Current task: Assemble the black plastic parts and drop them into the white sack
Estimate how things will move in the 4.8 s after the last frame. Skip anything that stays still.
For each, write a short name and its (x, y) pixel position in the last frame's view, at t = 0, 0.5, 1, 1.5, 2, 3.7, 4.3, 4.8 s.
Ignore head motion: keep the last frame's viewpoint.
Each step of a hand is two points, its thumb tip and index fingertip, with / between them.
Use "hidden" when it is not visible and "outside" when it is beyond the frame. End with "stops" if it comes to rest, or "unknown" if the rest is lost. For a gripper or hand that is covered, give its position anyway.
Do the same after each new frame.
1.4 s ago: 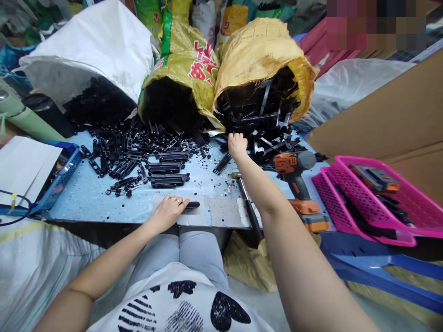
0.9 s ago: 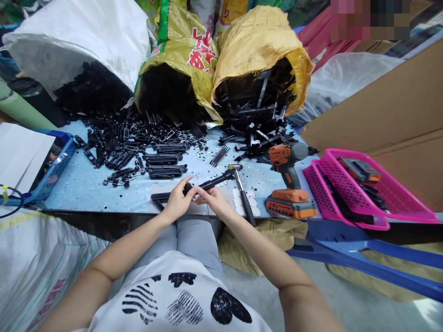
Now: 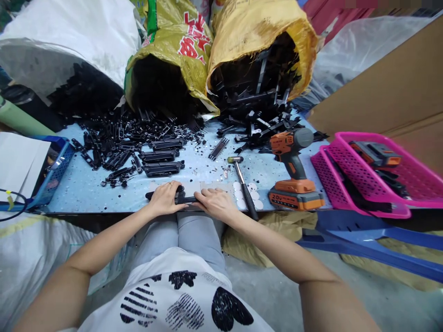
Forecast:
black plastic channel housing: (165, 196) (166, 195) (172, 194) (172, 194) (169, 194) (173, 189) (202, 278) (157, 183)
black forked plastic strip: (194, 199) (194, 193) (199, 196) (199, 196) (199, 196) (193, 193) (213, 281) hidden
left hand: (187, 205)/(182, 187) (190, 203)/(185, 190) (197, 143)/(201, 141) (165, 169)/(164, 165) (149, 195)/(149, 191) (176, 198)/(179, 184) unknown
right hand: (194, 203)/(198, 197) (192, 196)/(193, 188) (223, 173)/(221, 173) (200, 145)/(198, 142) (189, 187)/(186, 187) (197, 197)/(205, 188) (167, 250)/(167, 234) (213, 144)/(229, 138)

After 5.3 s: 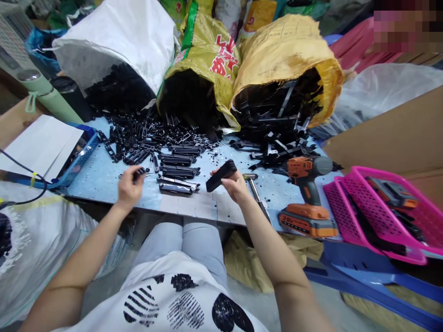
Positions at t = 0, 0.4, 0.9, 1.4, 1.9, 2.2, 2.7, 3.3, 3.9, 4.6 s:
black plastic channel housing: (221, 175) (210, 203) (200, 194) (195, 193) (194, 205) (186, 200) (184, 197) (180, 201) (179, 200) (185, 196)
small black plastic link: (139, 172) (185, 192) (189, 189) (191, 186) hidden hidden hidden hidden hidden hidden
black forked plastic strip: hidden hidden hidden (249, 148) (243, 145) (235, 156) (222, 166) (207, 211) (206, 207) (211, 206)
left hand: (148, 177)/(145, 167) (185, 197)/(187, 190) (188, 196)/(192, 183) (186, 192)/(191, 179) (188, 208)/(199, 196) (185, 202)/(196, 196) (186, 199)/(193, 192) (202, 221)/(199, 197) (198, 212)/(198, 197) (211, 195)/(213, 181)
right hand: (220, 179)/(218, 171) (213, 209)/(212, 198) (198, 198)/(193, 182) (194, 201)/(195, 181) (246, 149)/(245, 143) (239, 161)/(233, 159) (223, 175)/(226, 171) (205, 216)/(210, 211) (206, 210)/(208, 208) (210, 209)/(214, 205)

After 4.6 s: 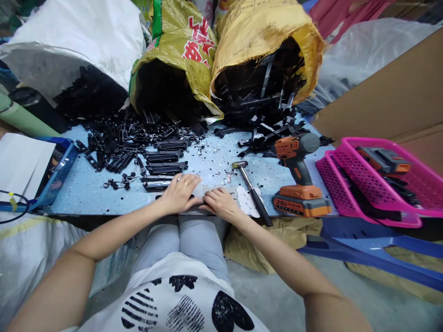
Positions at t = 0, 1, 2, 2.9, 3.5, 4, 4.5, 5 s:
black plastic channel housing: (173, 196) (178, 199) (178, 201) (184, 200) (206, 291) (153, 202) stops
black forked plastic strip: (201, 203) (210, 208) (210, 208) (196, 209) (215, 297) hidden hidden hidden
left hand: (199, 192)/(199, 177) (156, 193)/(158, 190) (160, 195)/(163, 195) (186, 211)/(185, 195) (171, 299)/(195, 266) (179, 181)/(169, 165) (186, 157)/(177, 147) (190, 167)/(181, 152)
right hand: (200, 206)/(205, 201) (201, 157)/(199, 155) (195, 203)/(190, 199) (197, 212)/(199, 201) (183, 271)/(178, 249) (285, 168)/(313, 159) (271, 162)/(280, 165) unknown

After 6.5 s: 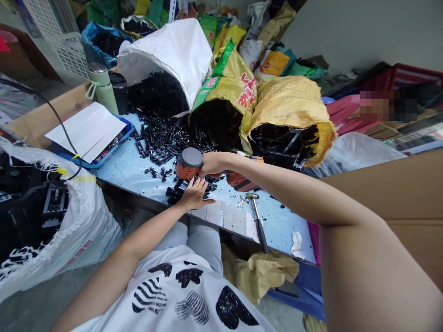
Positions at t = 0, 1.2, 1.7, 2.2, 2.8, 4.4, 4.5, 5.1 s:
orange and grey cordless driver: (215, 168) hidden (267, 163) (269, 173) (257, 188) (324, 224) stops
bunch of assembled black plastic parts: (183, 189) (183, 189) (183, 189) (183, 189) (183, 189) (183, 189) (183, 189) (196, 184)
left hand: (215, 201)/(208, 183) (201, 210)/(202, 188) (200, 206)/(201, 187) (200, 206)/(200, 187) (200, 206)/(199, 187) (180, 194)/(176, 196) (181, 195)/(178, 195) (193, 191)/(193, 194)

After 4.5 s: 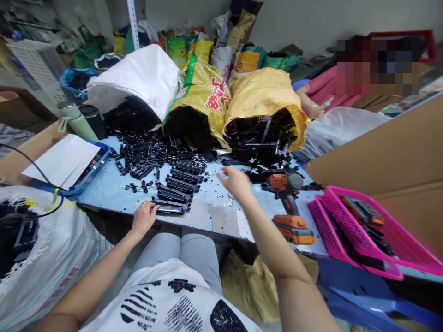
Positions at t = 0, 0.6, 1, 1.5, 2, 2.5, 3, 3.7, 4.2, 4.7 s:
bunch of assembled black plastic parts: (178, 186) (180, 193) (190, 200) (106, 213) outside outside stops
left hand: (157, 205)/(156, 206) (169, 200)/(172, 202) (178, 198)/(171, 194) unknown
right hand: (222, 174)/(225, 172) (175, 182)/(176, 166) (181, 188)/(179, 189) unknown

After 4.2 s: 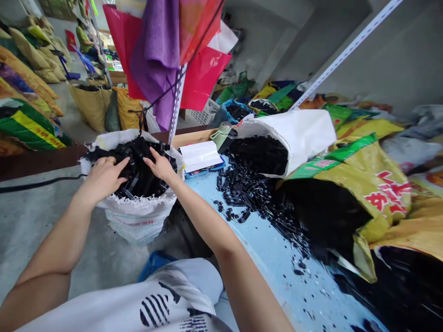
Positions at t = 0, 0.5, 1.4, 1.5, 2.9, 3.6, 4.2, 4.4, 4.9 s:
black plastic channel housing: hidden hidden hidden hidden (317, 252) (294, 307) (303, 301) (296, 293) (277, 288)
small black plastic link: hidden hidden hidden hidden (275, 238) (283, 283) (301, 288) (295, 282) hidden
left hand: (129, 173)/(131, 157) (99, 177)/(100, 178) (141, 164)/(150, 152) (193, 218)/(207, 212) (274, 240)/(275, 239) (286, 288)/(293, 281) (302, 292)/(312, 288) (294, 284)/(301, 281) (270, 279)/(279, 286)
right hand: (146, 157)/(149, 147) (149, 165)/(146, 164) (149, 199)/(153, 185) (182, 216)/(183, 205) (318, 254)/(318, 247) (300, 301)/(292, 278) (292, 298)/(300, 283) (286, 291)/(297, 278) outside

